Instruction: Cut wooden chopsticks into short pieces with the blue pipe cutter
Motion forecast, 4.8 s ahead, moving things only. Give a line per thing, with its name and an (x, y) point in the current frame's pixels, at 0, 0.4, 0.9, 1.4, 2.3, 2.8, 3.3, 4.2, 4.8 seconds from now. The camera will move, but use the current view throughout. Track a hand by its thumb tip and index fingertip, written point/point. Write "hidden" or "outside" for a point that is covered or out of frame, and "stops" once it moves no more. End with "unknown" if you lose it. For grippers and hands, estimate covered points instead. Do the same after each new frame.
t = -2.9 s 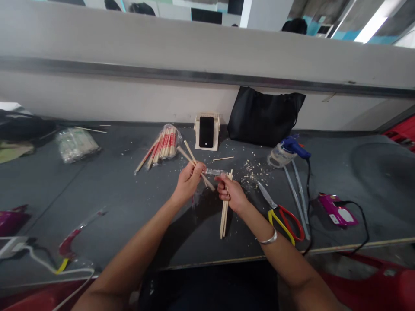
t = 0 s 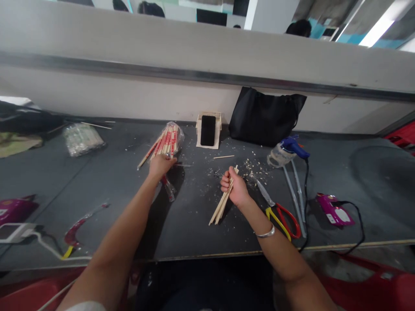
bundle of bare wooden chopsticks: (224, 196) (227, 194) (233, 187) (219, 201) (239, 182) (239, 180) (244, 182) (240, 174) (209, 203)
bunch of empty red and clear wrappers: (167, 186) (187, 203) (194, 217) (196, 213) (175, 194) (166, 181) (184, 195) (197, 191) (194, 179)
chopstick pair with red-printed sleeve: hidden (208, 152) (227, 175) (224, 169) (229, 167) (230, 176) hidden hidden hidden
left hand: (176, 159)/(170, 166) (207, 174)/(199, 183) (220, 192)/(213, 199) (218, 185)/(212, 191) (190, 171)/(186, 175) (164, 162)/(154, 163) (194, 169)/(191, 175) (199, 189)/(201, 190) (191, 165)/(188, 164)
right hand: (226, 160)/(227, 175) (228, 161)/(227, 171) (233, 161)/(229, 165) (216, 171)/(213, 173) (252, 154)/(245, 162) (258, 155)/(249, 166) (242, 170)/(236, 175) (232, 163)/(228, 168) (198, 206)/(196, 186)

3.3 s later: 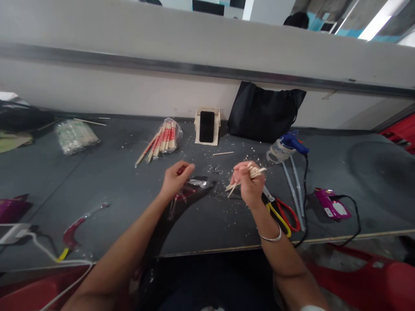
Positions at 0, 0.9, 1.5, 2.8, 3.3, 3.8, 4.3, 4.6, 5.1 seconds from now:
bundle of bare wooden chopsticks: (246, 178) (241, 170) (209, 199) (236, 170) (238, 170) (238, 169) (238, 169) (238, 169) (247, 168)
bunch of empty red and clear wrappers: (184, 192) (197, 188) (194, 175) hidden (172, 160) (171, 160) (175, 158) (176, 160) (193, 189)
left hand: (194, 166)/(191, 171) (199, 185)/(201, 186) (191, 162)/(188, 160) unknown
right hand: (243, 165)/(237, 171) (233, 159)/(228, 164) (198, 203)/(197, 183) (221, 169)/(221, 162) (222, 166)/(222, 166) (223, 166)/(222, 167) (222, 166)/(222, 166) (223, 166)/(222, 167) (239, 155)/(234, 157)

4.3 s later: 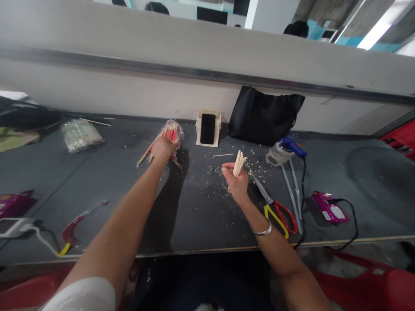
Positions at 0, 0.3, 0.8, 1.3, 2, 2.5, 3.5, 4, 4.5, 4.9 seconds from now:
bundle of bare wooden chopsticks: (237, 170) (237, 170) (245, 170) (248, 170) (237, 174) (264, 169) (234, 171) (229, 171) stops
bunch of empty red and clear wrappers: (175, 159) (177, 161) (192, 189) (207, 204) (201, 200) (181, 178) (178, 186) (187, 192) (166, 170) (168, 166)
chopstick pair with red-printed sleeve: hidden hidden (215, 149) (232, 170) (230, 169) (239, 162) hidden hidden hidden hidden
left hand: (177, 145)/(173, 148) (176, 147)/(173, 149) (204, 171)/(198, 174) (219, 188)/(215, 193) (218, 183)/(215, 189) (190, 167)/(188, 173) (180, 160)/(172, 169) (188, 173)/(193, 173) (172, 144)/(172, 148) (174, 148)/(170, 146)
right hand: (221, 167)/(221, 168) (222, 167)/(221, 168) (238, 157)/(232, 159) (240, 157)/(233, 161) (230, 163)/(222, 162) (269, 153)/(256, 158) (220, 168)/(218, 174) (217, 168)/(215, 176) stops

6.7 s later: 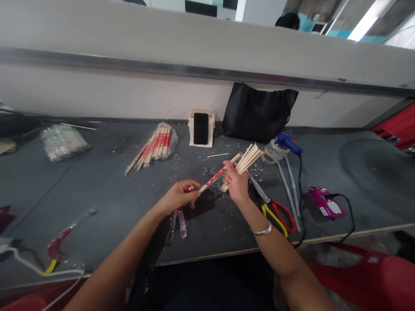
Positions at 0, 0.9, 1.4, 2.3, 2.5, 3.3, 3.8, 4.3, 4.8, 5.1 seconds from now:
bundle of bare wooden chopsticks: (241, 168) (245, 168) (257, 167) (227, 174) (229, 173) (236, 171) (240, 170) (232, 173) (249, 167) (267, 164)
bunch of empty red and clear wrappers: (178, 219) (174, 217) (138, 183) (162, 195) (159, 182) (161, 206) (171, 221) (174, 221) (176, 221) (157, 200)
chopstick pair with red-printed sleeve: hidden hidden hidden hidden hidden (187, 154) (213, 174) (212, 180) (219, 177) (228, 168)
left hand: (203, 193)/(200, 193) (203, 193)/(198, 197) (135, 168)/(126, 173) (163, 163)/(161, 165) (163, 155)/(162, 156) (176, 171)/(171, 175) (199, 194)/(198, 197) (199, 193)/(197, 198) (199, 197)/(196, 201) (164, 181)/(160, 185)
right hand: (226, 160)/(225, 165) (237, 157)/(227, 161) (255, 153)/(244, 161) (214, 171)/(213, 174) (214, 171)/(212, 174) (222, 164)/(219, 166) (227, 161)/(227, 165) (215, 168)/(212, 173) (239, 155)/(231, 160) (265, 149)/(256, 160)

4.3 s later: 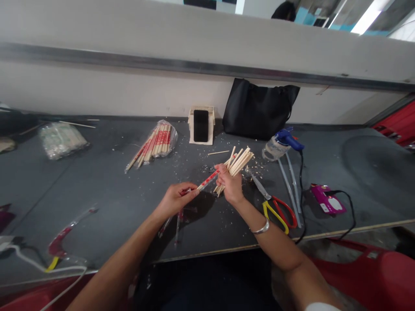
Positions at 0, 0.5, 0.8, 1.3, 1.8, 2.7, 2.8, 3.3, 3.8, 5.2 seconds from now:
bundle of bare wooden chopsticks: (233, 170) (250, 164) (268, 160) (267, 160) (205, 162) (205, 175) stops
bunch of empty red and clear wrappers: (175, 218) (177, 218) (158, 197) (166, 197) (173, 197) (165, 193) (166, 194) (170, 199) (200, 194) (209, 203)
chopstick pair with red-printed sleeve: (213, 177) (220, 175) (229, 165) (227, 172) hidden hidden hidden hidden hidden hidden
left hand: (199, 191)/(198, 196) (200, 194)/(197, 198) (165, 178)/(161, 182) unknown
right hand: (215, 165)/(212, 171) (240, 152)/(232, 157) (266, 146)/(257, 157) (269, 139)/(262, 156) (192, 162)/(200, 162) (204, 183)/(211, 174) (203, 184)/(211, 175) (182, 212)/(187, 179) (195, 198)/(194, 185) (209, 179)/(206, 168)

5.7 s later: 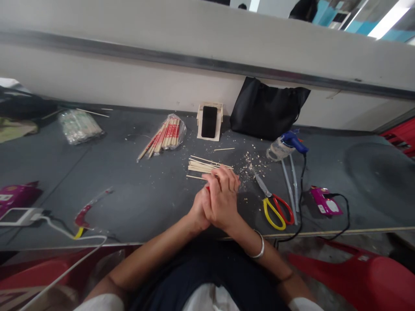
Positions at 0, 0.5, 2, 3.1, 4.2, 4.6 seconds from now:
bundle of bare wooden chopsticks: (210, 168) (210, 168) (210, 168) (210, 168) (208, 178) (210, 177)
bunch of empty red and clear wrappers: (211, 194) (218, 193) (286, 156) stops
right hand: (202, 191)/(200, 176) (208, 205)/(196, 199) (314, 141)/(312, 143) (234, 163)/(230, 161) (217, 181)/(214, 175) (217, 181)/(215, 177)

